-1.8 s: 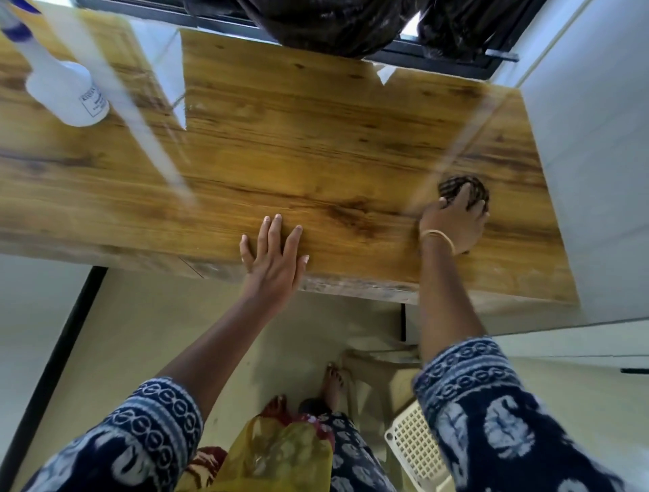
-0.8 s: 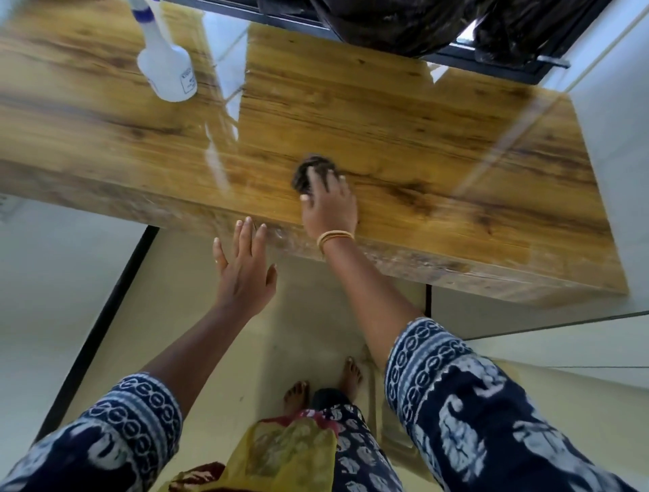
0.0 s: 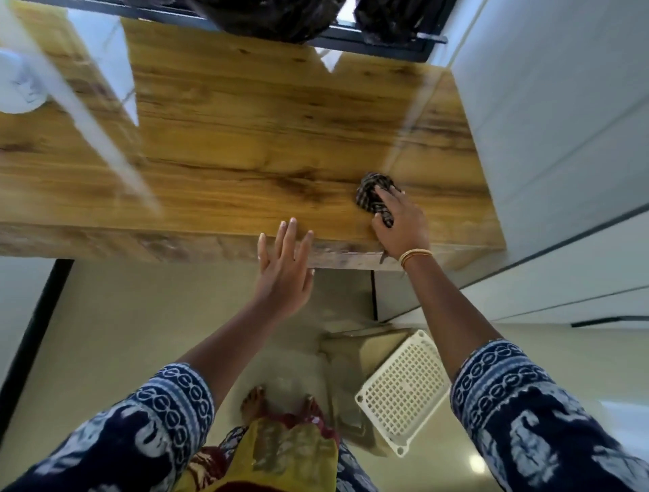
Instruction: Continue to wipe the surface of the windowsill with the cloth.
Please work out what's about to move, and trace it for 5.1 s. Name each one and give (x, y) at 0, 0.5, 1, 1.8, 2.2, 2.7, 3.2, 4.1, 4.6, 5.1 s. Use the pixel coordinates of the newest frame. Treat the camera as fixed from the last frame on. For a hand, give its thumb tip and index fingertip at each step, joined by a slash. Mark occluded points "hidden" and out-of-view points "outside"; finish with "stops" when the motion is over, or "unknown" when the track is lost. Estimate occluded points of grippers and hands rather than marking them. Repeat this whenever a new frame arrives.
dark checkered cloth: (375, 196) (478, 206) (476, 203) (406, 208) (474, 199) (345, 194) (172, 181) outside outside outside
left hand: (307, 271)/(305, 235) (370, 285)/(355, 225) (368, 288)/(355, 225) (359, 294)/(358, 227) (355, 294)/(359, 229) (239, 279)/(246, 235) (53, 278)/(45, 229) outside outside outside
right hand: (377, 215)/(380, 188) (474, 223)/(488, 209) (470, 217)/(489, 202) (416, 227)/(420, 203) (473, 214)/(484, 199) (339, 207)/(345, 195) (166, 200)/(183, 183) outside outside outside

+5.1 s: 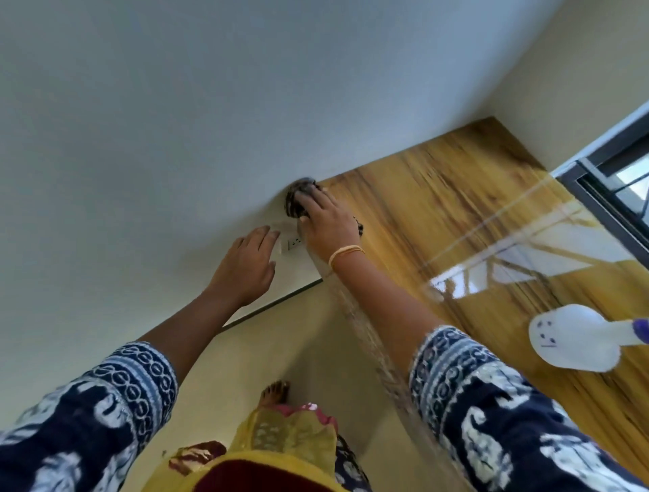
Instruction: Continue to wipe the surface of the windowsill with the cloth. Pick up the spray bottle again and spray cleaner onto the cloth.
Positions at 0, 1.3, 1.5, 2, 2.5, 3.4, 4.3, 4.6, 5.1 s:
dark checkered cloth: (302, 198) (505, 378) (595, 442) outside outside (423, 339) (327, 383) (324, 376) (334, 357)
white spray bottle with blue trigger: (588, 336) (588, 336) (588, 336) (588, 336) (590, 328) (329, 365) (220, 417) (214, 413) (206, 406)
left hand: (270, 265)/(272, 234) (449, 359)/(454, 330) (515, 378)/(521, 345) outside outside (372, 350)/(394, 338) (277, 407)/(273, 411) (267, 402)/(267, 404) (257, 398)/(257, 404)
right hand: (304, 219)/(300, 200) (518, 396)/(520, 369) (620, 426)/(611, 404) outside outside (428, 355)/(426, 330) (352, 362)/(310, 378) (344, 356)/(302, 364) (348, 343)/(314, 334)

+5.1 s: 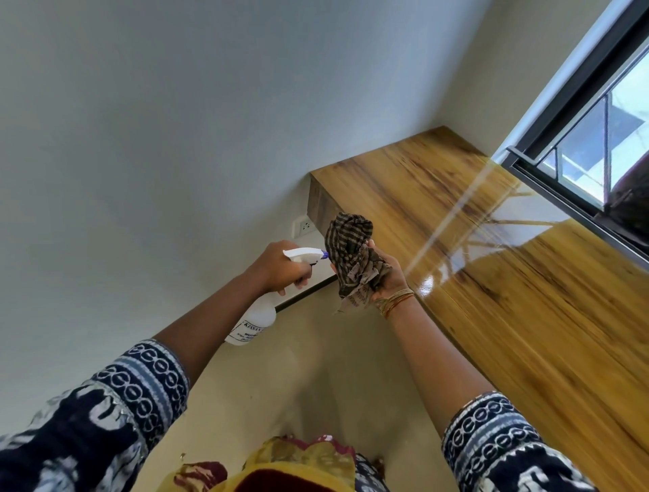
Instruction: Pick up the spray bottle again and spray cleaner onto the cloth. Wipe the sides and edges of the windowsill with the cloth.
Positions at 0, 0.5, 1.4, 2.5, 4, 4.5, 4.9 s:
dark checkered cloth: (354, 257) (361, 255) (455, 229) (453, 227) (379, 287) (346, 290) (340, 287)
white spray bottle with blue trigger: (264, 304) (268, 301) (370, 203) (390, 192) stops
left hand: (306, 275)/(306, 280) (304, 264)/(306, 270) (391, 172)/(402, 161) (398, 192)/(375, 164) (318, 233)/(331, 231) (340, 226)/(352, 214) (348, 218)/(354, 212)
right hand: (363, 242)/(338, 245) (372, 241)/(346, 244) (470, 221)/(436, 220) (468, 219)/(436, 221) (397, 276)/(379, 263) (354, 278)/(349, 270) (354, 283)/(343, 268)

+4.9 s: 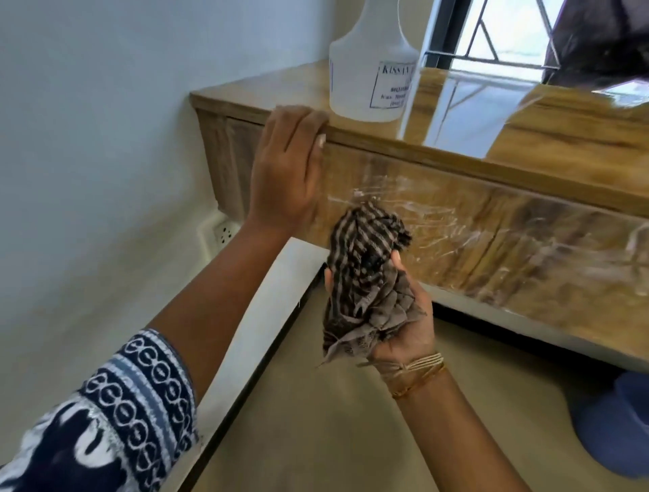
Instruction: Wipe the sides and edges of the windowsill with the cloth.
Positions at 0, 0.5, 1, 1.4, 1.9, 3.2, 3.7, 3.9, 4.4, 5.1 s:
dark checkered cloth: (365, 279) (396, 332) (472, 212) (338, 212) (278, 210) (235, 122) (231, 116) (241, 194) (238, 146) (260, 131)
left hand: (315, 131)/(321, 118) (313, 126)/(320, 114) (222, 146)/(218, 83) (210, 188)/(186, 118) (205, 207)/(176, 130) (194, 218)/(176, 134) stops
right hand: (392, 252)/(349, 240) (442, 335)/(391, 267) (466, 232)/(486, 189) (347, 247)/(316, 219) (287, 231)/(255, 207) (230, 143)/(222, 119) (225, 131)/(202, 90) (244, 212)/(220, 183) (240, 178)/(215, 150) (267, 146)/(237, 113)

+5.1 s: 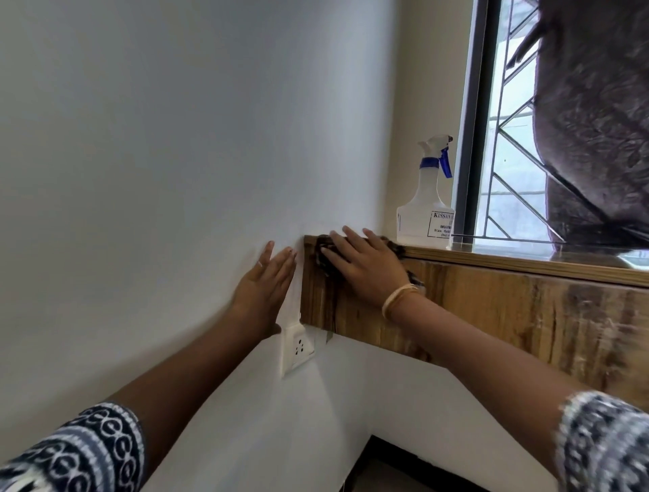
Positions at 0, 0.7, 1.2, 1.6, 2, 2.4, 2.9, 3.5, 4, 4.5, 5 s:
dark checkered cloth: (347, 257) (343, 267) (463, 270) (474, 278) (528, 291) (493, 293) (490, 362) (575, 385) (608, 369) outside outside
left hand: (288, 319)/(297, 252) (286, 318)/(297, 251) (331, 307)/(328, 246) (390, 283)/(374, 234) (397, 282)/(371, 237) (389, 288)/(368, 239) (433, 300)/(423, 244) (527, 298)/(522, 254) (577, 280)/(559, 260) (615, 299)/(602, 266) (611, 295)/(600, 265)
right hand: (350, 266)/(333, 245) (346, 276)/(333, 248) (473, 291)/(469, 251) (493, 295)/(478, 259) (532, 312)/(534, 267) (506, 310)/(487, 272) (528, 363)/(493, 328) (624, 392)/(578, 348) (642, 389)/(606, 339) outside outside

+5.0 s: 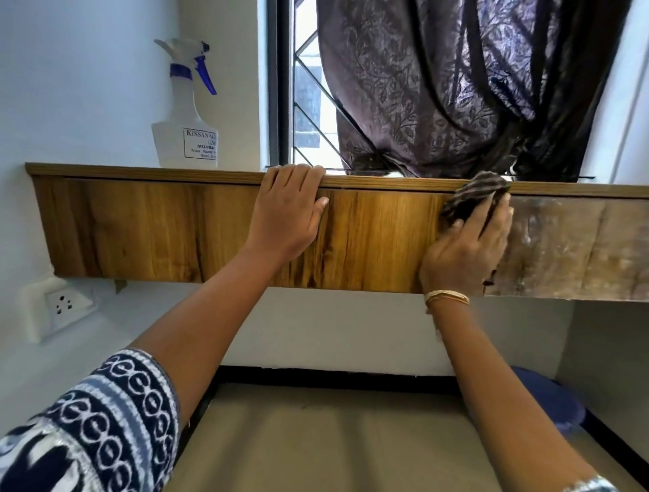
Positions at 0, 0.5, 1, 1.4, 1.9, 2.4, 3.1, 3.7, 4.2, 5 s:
dark checkered cloth: (475, 203) (469, 185) (354, 277) (355, 260) (491, 222) (428, 190) (197, 169) (119, 238) (304, 212) (462, 202)
left hand: (321, 196)/(318, 173) (320, 197)/(315, 173) (321, 197)/(315, 171) (320, 197)/(315, 170) (321, 195)/(314, 172) (281, 223)/(275, 174) (139, 277)/(73, 208) (101, 309)/(70, 261) (207, 279)/(195, 231) (407, 194)/(400, 172)
right hand: (466, 222)/(495, 198) (472, 210)/(494, 181) (373, 291)/(361, 261) (358, 279)/(364, 243) (481, 238)/(502, 216) (434, 209)/(440, 175) (200, 194)/(188, 153) (137, 262)/(106, 244) (312, 222)/(296, 197) (458, 219)/(477, 192)

